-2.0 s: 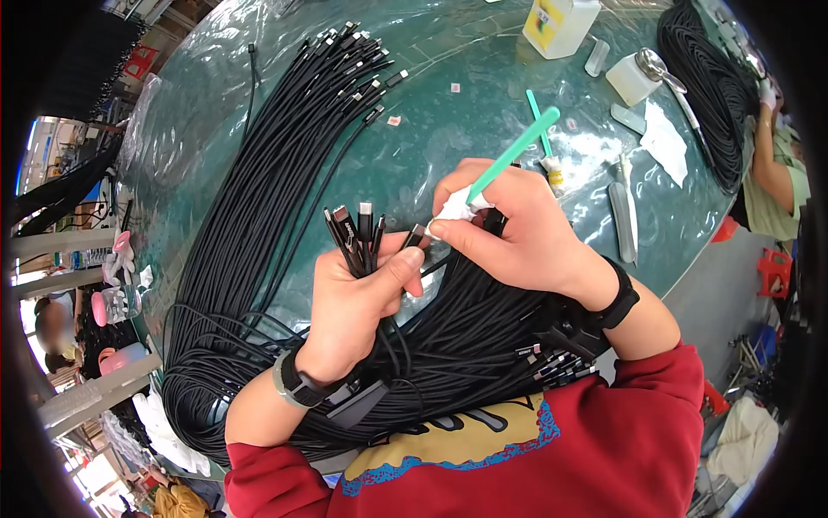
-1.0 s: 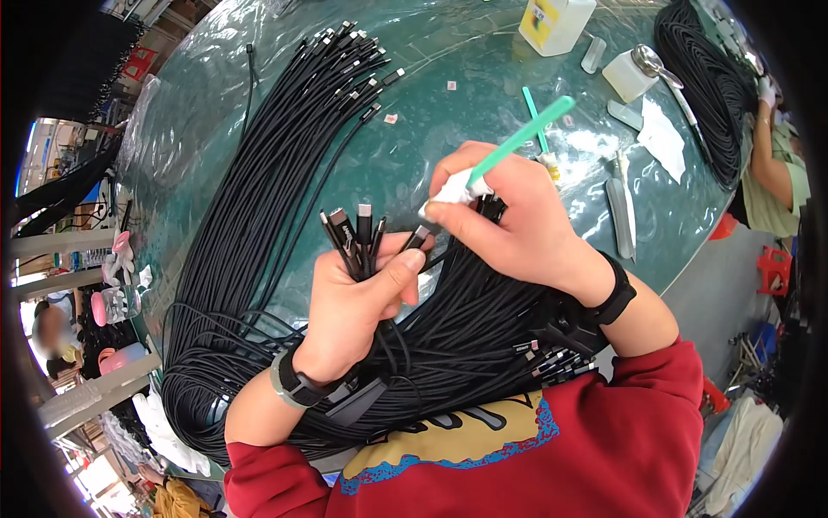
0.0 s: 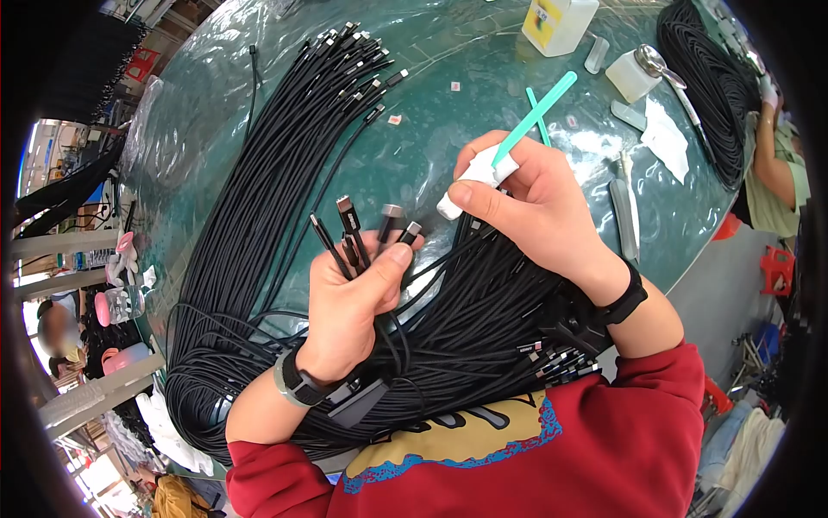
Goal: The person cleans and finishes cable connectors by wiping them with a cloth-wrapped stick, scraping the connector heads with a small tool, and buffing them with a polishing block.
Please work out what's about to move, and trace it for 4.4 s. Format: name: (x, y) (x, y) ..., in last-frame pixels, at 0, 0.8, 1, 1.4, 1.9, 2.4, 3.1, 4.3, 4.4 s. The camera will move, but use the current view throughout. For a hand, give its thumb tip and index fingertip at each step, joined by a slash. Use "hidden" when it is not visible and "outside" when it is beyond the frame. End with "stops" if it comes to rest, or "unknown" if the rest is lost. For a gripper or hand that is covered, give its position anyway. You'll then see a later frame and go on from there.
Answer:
green cloth-wrapped stick: (512, 140) (501, 179) (506, 173) (516, 154) (517, 151) (500, 164) (509, 160) (575, 108) (633, 125)
handful of black USB cables: (365, 255) (368, 258) (369, 259) (369, 261) (372, 251) (377, 249) (377, 250) (396, 278) (387, 281)
left hand: (398, 253)/(414, 242) (408, 253)/(414, 236) (409, 255)/(414, 238) (413, 253)/(420, 241) (396, 233)/(420, 236) (397, 232)/(427, 249) (401, 234)/(428, 250) (433, 273)/(454, 278) (426, 274)/(444, 266)
right hand: (455, 197)/(460, 177) (440, 229)/(442, 208) (435, 228)/(436, 207) (444, 216)/(449, 198) (450, 208)/(456, 188) (437, 222)/(438, 204) (445, 211)/(447, 194) (584, 142)/(570, 138) (643, 151)/(627, 148)

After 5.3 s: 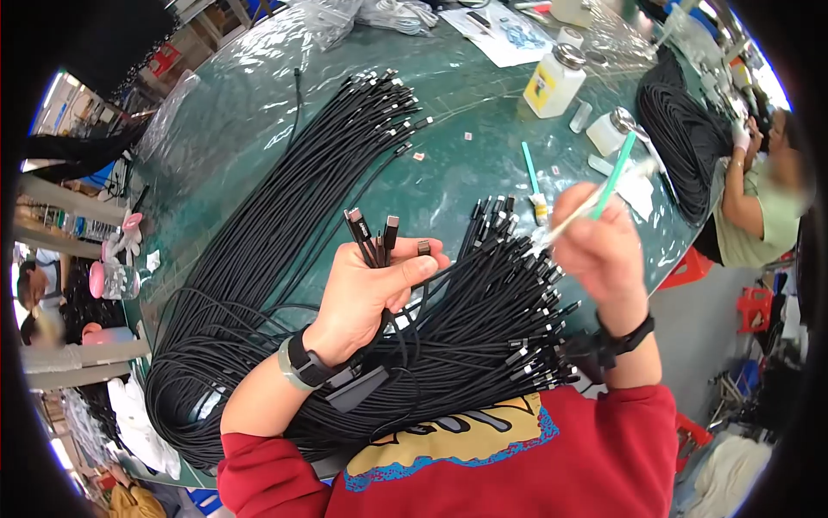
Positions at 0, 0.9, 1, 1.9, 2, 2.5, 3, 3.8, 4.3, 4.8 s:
green cloth-wrapped stick: (600, 207) (515, 250) (515, 251) (518, 271) (519, 270) (525, 262) (516, 275) (524, 266) (523, 263) (524, 245)
small scraper with white-wrapped handle: (593, 202) (505, 244) (505, 244) (515, 257) (516, 256) (519, 247) (513, 258) (518, 249) (517, 247) (515, 233)
right hand: (575, 224)/(564, 224) (456, 260)/(459, 245) (458, 259)/(460, 244) (449, 266)/(457, 253) (451, 264)/(459, 252) (461, 258)/(467, 252) (447, 270)/(457, 254) (462, 260)/(467, 247) (460, 261)/(465, 248) (469, 249)/(469, 239)

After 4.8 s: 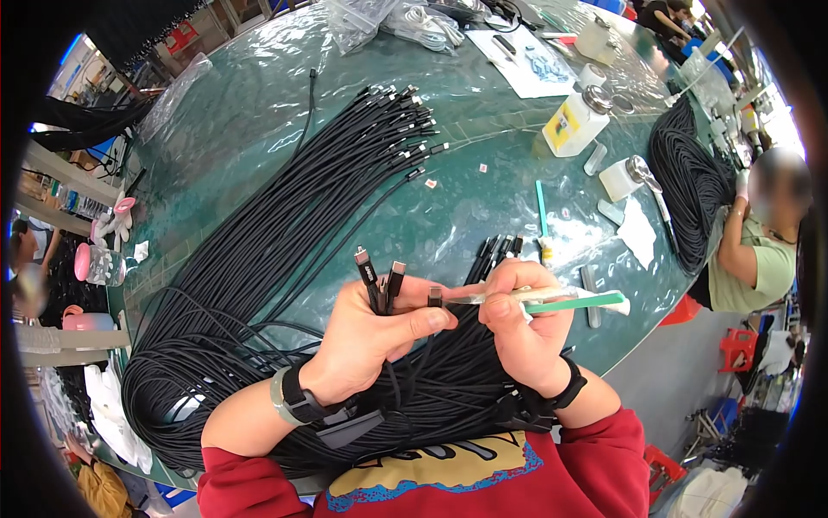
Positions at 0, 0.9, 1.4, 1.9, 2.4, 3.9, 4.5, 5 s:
green cloth-wrapped stick: (543, 307) (549, 314) (541, 321) (544, 319) (544, 320) (548, 268) (541, 271) (560, 276)
small scraper with white-wrapped handle: (537, 295) (538, 299) (535, 304) (543, 304) (545, 305) (545, 197) stops
handful of black USB cables: (384, 300) (391, 307) (390, 307) (391, 307) (392, 307) (408, 310) (404, 308) (413, 314)
left hand: (438, 317)/(439, 292) (427, 296)/(451, 283) (428, 298)/(450, 281) (428, 296)/(454, 286) (434, 293)/(456, 286) (445, 301)/(457, 308) (437, 297)/(456, 294) (450, 307)/(467, 305)
right hand: (487, 305)/(488, 293) (487, 307)/(492, 295) (470, 311)/(478, 298) (496, 305)/(492, 301) (479, 308)/(484, 297) (499, 273)/(482, 282) (495, 287)/(488, 291) (500, 282)/(498, 282)

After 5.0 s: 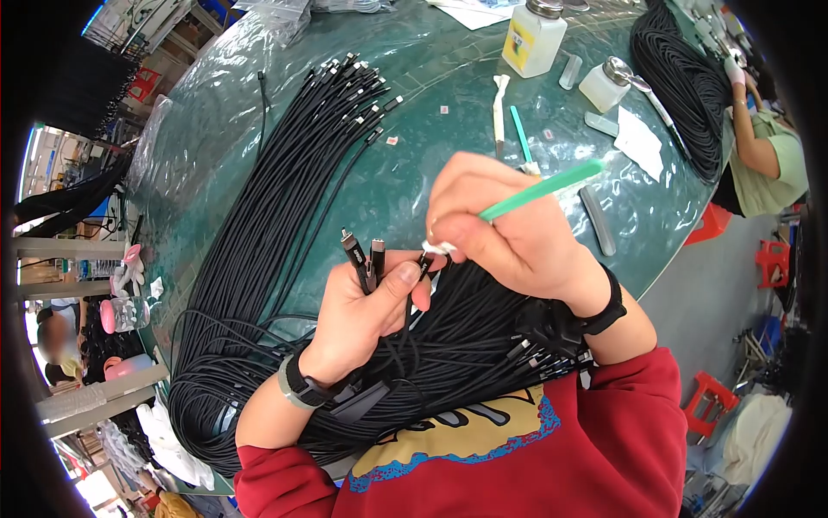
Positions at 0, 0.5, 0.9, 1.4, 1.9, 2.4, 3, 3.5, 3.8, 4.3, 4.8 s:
green cloth-wrapped stick: (514, 202) (505, 181) (491, 214) (473, 218) (485, 206) (489, 193) (492, 174) (492, 159) (492, 184) (490, 160) (604, 197)
handful of black USB cables: (374, 280) (363, 275) (360, 281) (353, 281) (358, 272) (351, 271) (363, 286) (364, 268) (374, 265) (377, 268) (373, 280)
left hand: (409, 264)/(434, 257) (417, 274)/(418, 263) (418, 277)/(415, 266) (418, 275)/(412, 261) (409, 271)/(412, 260) (408, 269)/(406, 255) (413, 273)/(405, 259) (386, 253)/(413, 235) (397, 256)/(421, 240) (406, 259)/(429, 248) (407, 268)/(430, 256)
right hand: (437, 225)/(437, 226) (463, 217)/(454, 202) (440, 252)/(427, 240) (454, 251)/(439, 242) (448, 239)/(435, 233) (443, 236)/(434, 230) (440, 233)/(435, 218) (456, 196)/(450, 186) (437, 224)/(435, 204) (436, 220)/(434, 205) (607, 208)/(618, 196)

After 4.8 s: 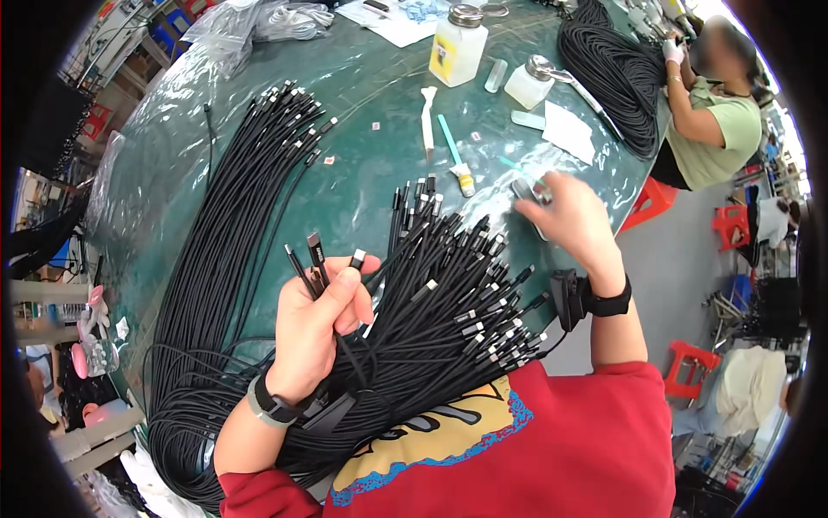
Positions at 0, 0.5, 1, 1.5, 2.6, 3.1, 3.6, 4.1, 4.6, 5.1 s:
green cloth-wrapped stick: (533, 185) (413, 235) (369, 194) (374, 197) (397, 216) (338, 206) (428, 192) (375, 251) (368, 245) (417, 243)
long gray polishing block: (533, 210) (406, 270) (352, 232) (354, 231) (375, 243) (319, 198) (406, 233) (335, 259) (332, 247) (374, 263)
handful of black USB cables: (320, 285) (319, 316) (322, 309) (322, 312) (322, 310) (341, 327) (308, 294) (331, 313) (332, 312) (320, 303)
left hand: (348, 270)/(370, 258) (357, 301)/(375, 288) (359, 298)/(372, 288) (362, 300)/(375, 293) (355, 294)/(372, 293) (370, 308)/(382, 295) (331, 278)/(356, 288) (361, 299)/(378, 305) (364, 301)/(381, 307) (348, 293)/(372, 306)
right hand: (538, 194)/(547, 181) (403, 258)/(387, 242) (342, 232)/(324, 227) (349, 214)/(335, 215) (369, 225)/(357, 229) (325, 216)/(323, 202) (395, 212)/(378, 224) (345, 264)/(326, 237) (339, 263)/(327, 235) (369, 257)/(350, 220)

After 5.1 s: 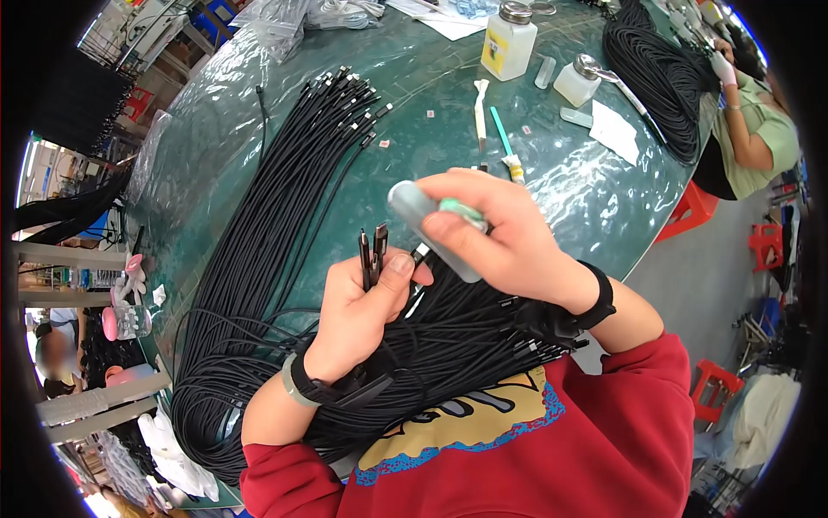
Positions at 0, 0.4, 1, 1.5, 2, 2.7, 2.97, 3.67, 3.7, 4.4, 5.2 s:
green cloth-wrapped stick: (476, 216) (468, 257) (413, 179) (442, 175) (518, 188) (472, 240) (429, 187) (500, 212) (506, 217) (475, 212) (414, 206)
long gray polishing block: (435, 232) (418, 238) (402, 204) (428, 193) (487, 215) (428, 251) (405, 222) (460, 244) (464, 248) (433, 222) (396, 210)
handful of black USB cables: (375, 271) (340, 255) (389, 290) (394, 295) (364, 256) (366, 284) (383, 294) (354, 288) (354, 288) (372, 307) (425, 356)
left hand: (405, 262)/(426, 277) (371, 250)/(404, 265) (436, 290)/(431, 274) (440, 290)/(437, 274) (371, 234)/(414, 223) (401, 266)/(433, 279) (424, 276)/(444, 295) (412, 272)/(432, 260) (414, 274)/(429, 257) (434, 292)/(434, 275) (436, 305)/(443, 289)
right hand: (430, 226)/(414, 191) (444, 250)/(427, 224) (403, 197)/(395, 185) (419, 189)/(416, 177) (476, 201)/(461, 192) (430, 248)/(414, 228) (405, 212)/(391, 193) (453, 223)/(436, 204) (457, 230)/(440, 210) (429, 213)/(420, 179) (406, 209)/(409, 197)

